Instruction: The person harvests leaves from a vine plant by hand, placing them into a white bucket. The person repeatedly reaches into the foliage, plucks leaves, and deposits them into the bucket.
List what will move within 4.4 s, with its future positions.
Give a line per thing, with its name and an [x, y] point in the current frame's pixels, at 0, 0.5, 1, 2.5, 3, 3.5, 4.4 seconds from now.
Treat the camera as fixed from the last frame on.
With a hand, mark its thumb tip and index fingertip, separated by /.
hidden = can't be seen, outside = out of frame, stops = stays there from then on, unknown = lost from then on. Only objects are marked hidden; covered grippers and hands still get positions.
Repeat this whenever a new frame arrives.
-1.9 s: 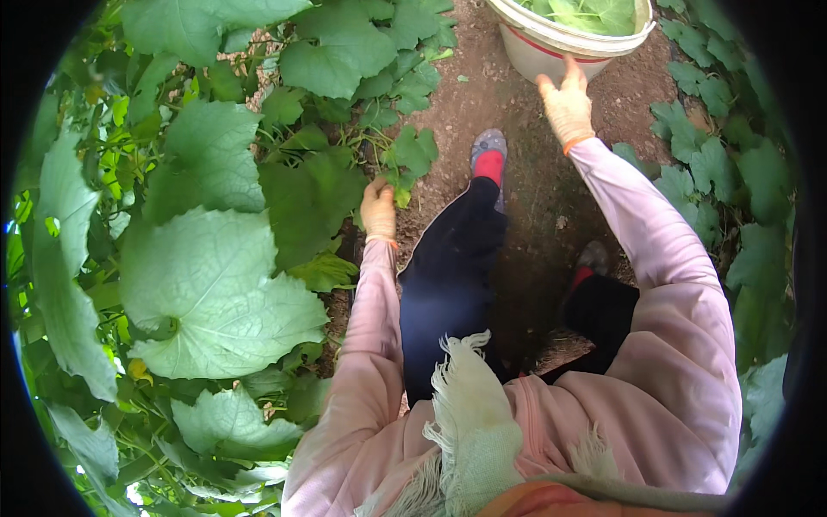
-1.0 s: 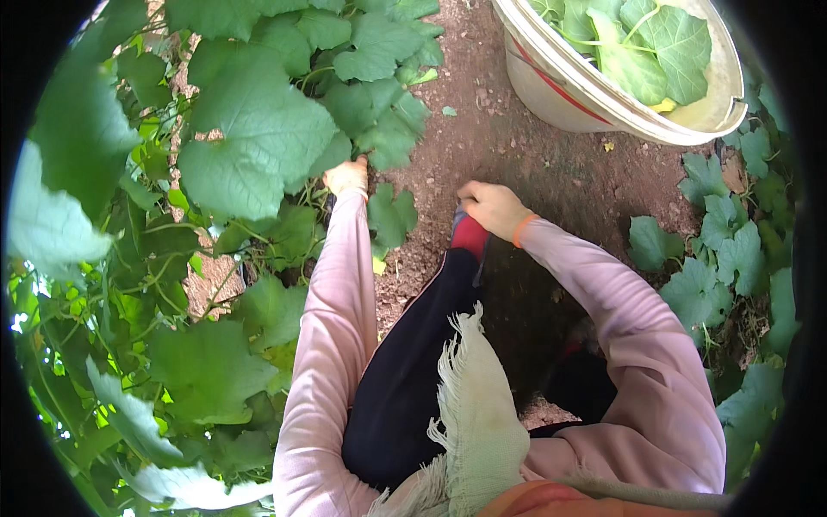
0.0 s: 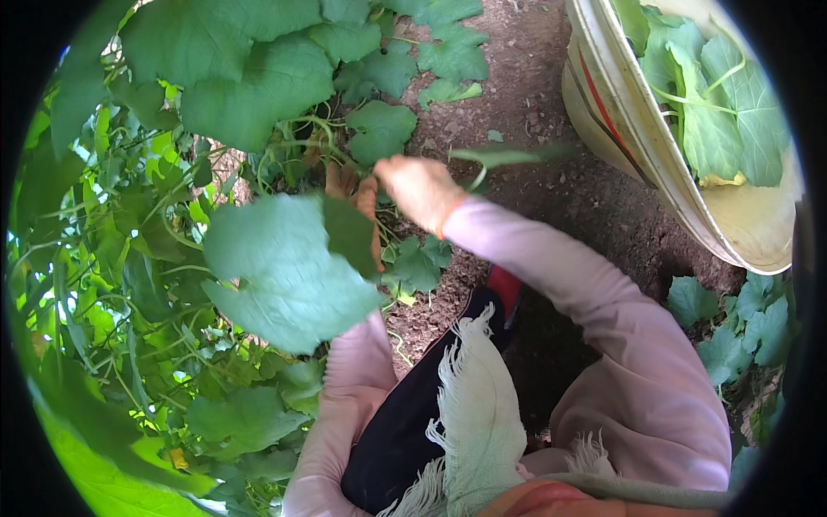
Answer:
bunch of broad vine leaves: [504, 156] [489, 174] [469, 122] [453, 139] [493, 163] [454, 187] [468, 135]
left hand: [362, 185]/[335, 169] [300, 221]/[328, 223] [278, 235]/[304, 235] [377, 220]/[361, 204] [316, 224]/[308, 218] [308, 203]/[313, 198] [272, 210]/[266, 201]
right hand: [389, 179]/[387, 175] [375, 223]/[355, 214] [411, 195]/[412, 188] [377, 219]/[382, 209] [384, 187]/[396, 186] [338, 216]/[343, 205] [370, 165]/[373, 163]

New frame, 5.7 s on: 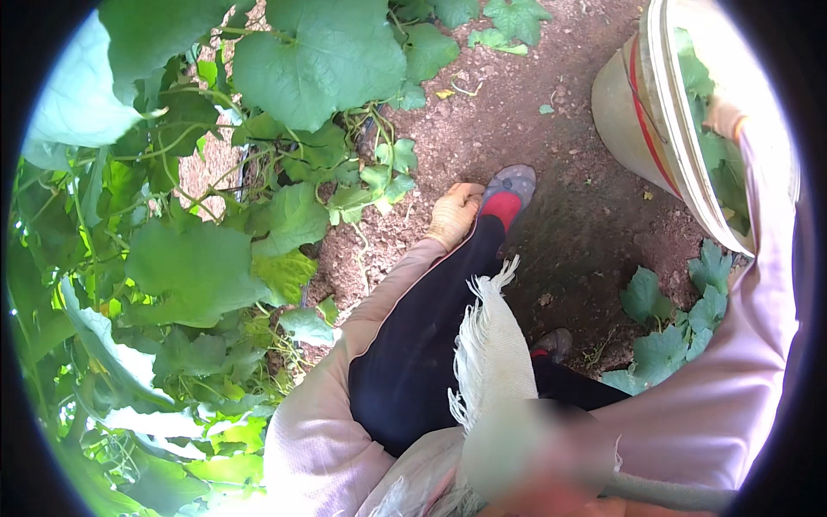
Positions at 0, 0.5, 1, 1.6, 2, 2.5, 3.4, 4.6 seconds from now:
white bucket with red stripe: [687, 123] [687, 123] [687, 123] [687, 123] [686, 97] [731, 64] stops
bunch of broad vine leaves: [724, 168] [709, 123] [716, 125] hidden hidden hidden hidden hidden
left hand: [478, 198]/[479, 190] [449, 201]/[444, 192] [465, 168]/[462, 156] [298, 152]/[288, 124] [524, 396]/[542, 372] [577, 144]/[575, 132] [655, 179]/[651, 158] [592, 109]/[592, 85]
right hand: [712, 87]/[703, 52] [739, 154]/[741, 109] [684, 187]/[675, 182] unknown

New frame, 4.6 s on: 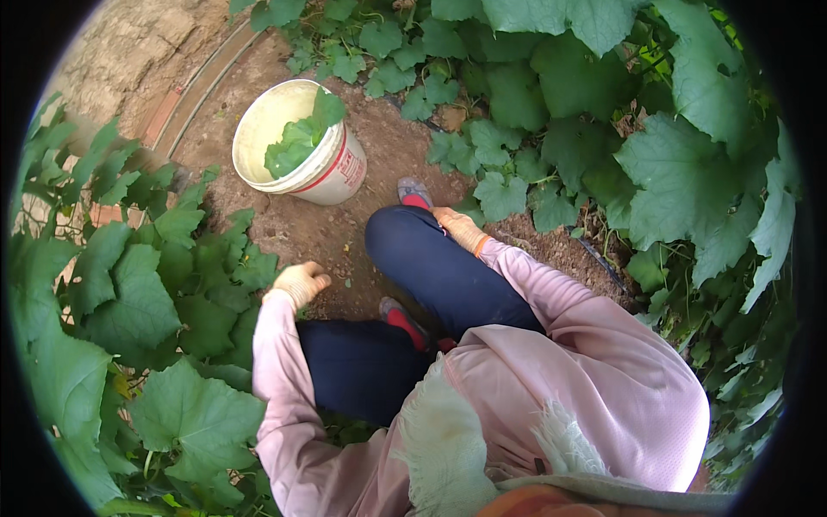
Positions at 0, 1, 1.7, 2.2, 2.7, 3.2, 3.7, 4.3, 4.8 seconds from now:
white bucket with red stripe: [300, 145] [272, 133] [285, 120] stops
left hand: [328, 281]/[320, 272] [259, 152]/[269, 144] [393, 137]/[394, 137] [466, 179]/[472, 164] [484, 142]/[481, 152] [501, 165]/[513, 162] [506, 178]/[512, 174] [508, 163]/[509, 159] [457, 127]/[465, 122]
right hand: [439, 226]/[429, 216] [458, 211]/[452, 217] [498, 161]/[507, 157] [494, 180]/[498, 166] [521, 160]/[522, 162] [536, 179]/[531, 182] [505, 176]/[517, 184] [504, 194]/[514, 197] [513, 179]/[519, 183]

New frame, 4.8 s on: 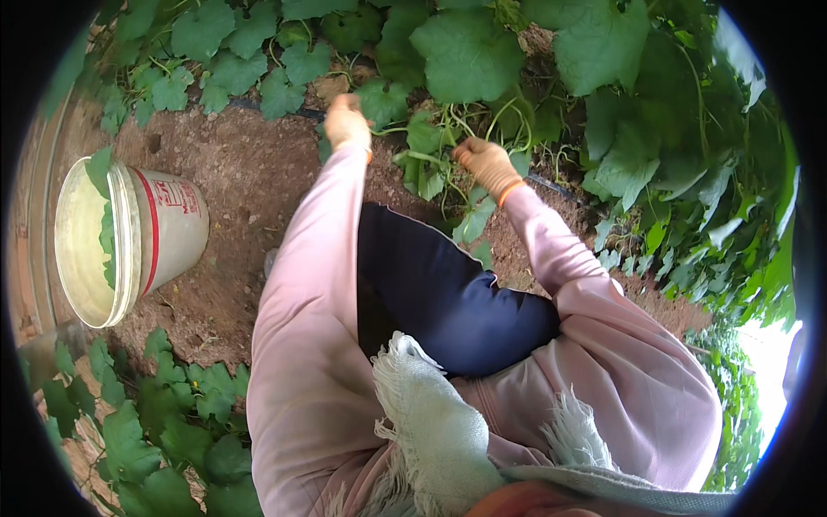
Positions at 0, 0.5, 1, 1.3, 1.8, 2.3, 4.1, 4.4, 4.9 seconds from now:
bunch of pale vine leaves with stems: [421, 145] [445, 159] [445, 135] [401, 109] [361, 115] [388, 108] [250, 139] [78, 253] [86, 310]
left hand: [354, 107]/[361, 97] [435, 180]/[433, 173] [454, 175]/[447, 169] [382, 129]/[379, 127] [383, 139]/[379, 141] [425, 137]/[421, 137] [208, 148]/[196, 113] [68, 280]/[59, 267] [225, 154]/[215, 134]
right hand: [454, 153]/[459, 152] [452, 145]/[452, 147] [441, 138]/[442, 131] [450, 153]/[454, 154] [493, 136]/[487, 121] [429, 154]/[431, 151] [495, 192]/[493, 186] [486, 159]/[482, 153] [473, 135]/[471, 129]

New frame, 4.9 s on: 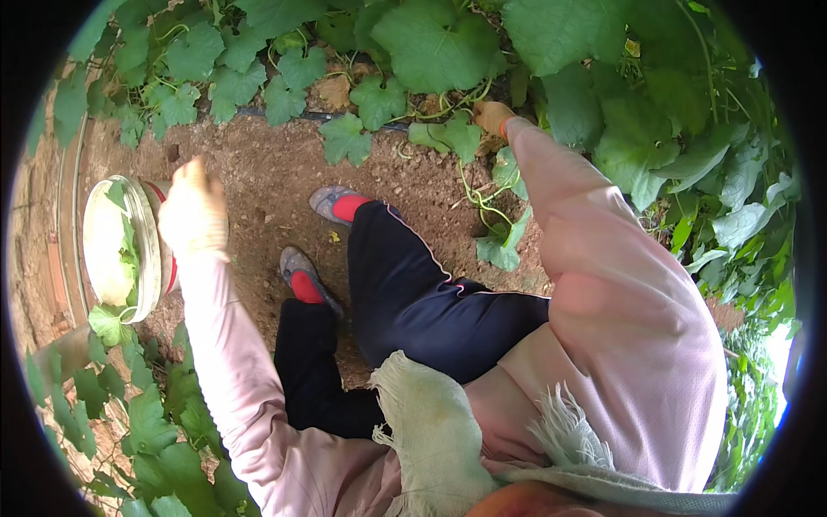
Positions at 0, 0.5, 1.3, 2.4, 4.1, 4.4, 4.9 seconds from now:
light green leafy vine shoot: hidden hidden hidden hidden hidden [491, 199] [179, 147]
left hand: [211, 179]/[200, 161] [353, 185]/[341, 172] [408, 198]/[401, 185] [430, 182]/[431, 177] [428, 175]/[432, 163] [447, 157]/[449, 140] [228, 169]/[222, 153]
right hand: [475, 121]/[474, 115] [483, 148]/[469, 134] [492, 147]/[482, 143] [463, 108]/[462, 106] [471, 106]/[468, 98] [457, 124]/[451, 112] [486, 161]/[478, 154]

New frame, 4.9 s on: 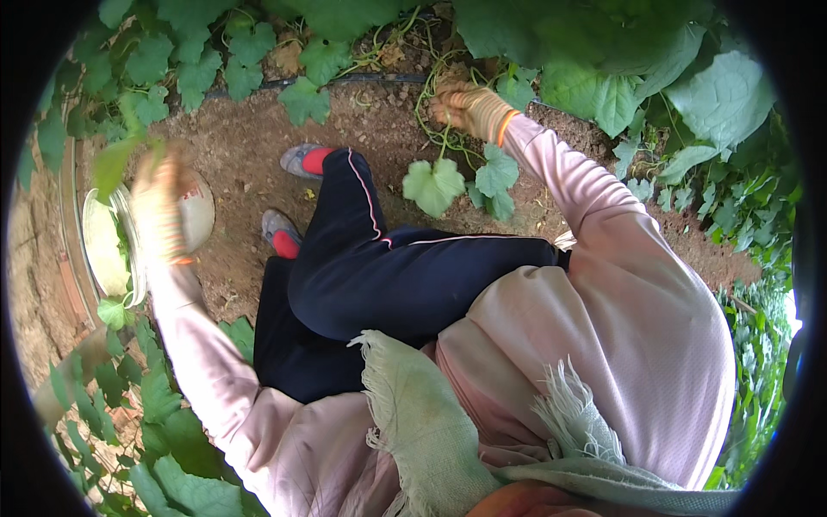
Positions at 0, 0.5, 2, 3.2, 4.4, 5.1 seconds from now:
light green leafy vine shoot: [121, 149] [177, 101] [138, 208] stops
small leafy vine sprig: [492, 178] [492, 178] [264, 169] hidden hidden hidden
long vine stem with leaves: hidden hidden [511, 102] [456, 113] [428, 103] [426, 131]
left hand: [169, 153]/[171, 141] [228, 117]/[217, 106] [247, 149]/[251, 132] [386, 148]/[391, 121] [393, 139]/[400, 138] [399, 139]/[396, 131]
right hand: [435, 94]/[430, 89] [409, 92]/[405, 87] [428, 95]/[417, 79] [435, 133]/[442, 127] [395, 146]/[401, 139] [418, 107]/[424, 90]

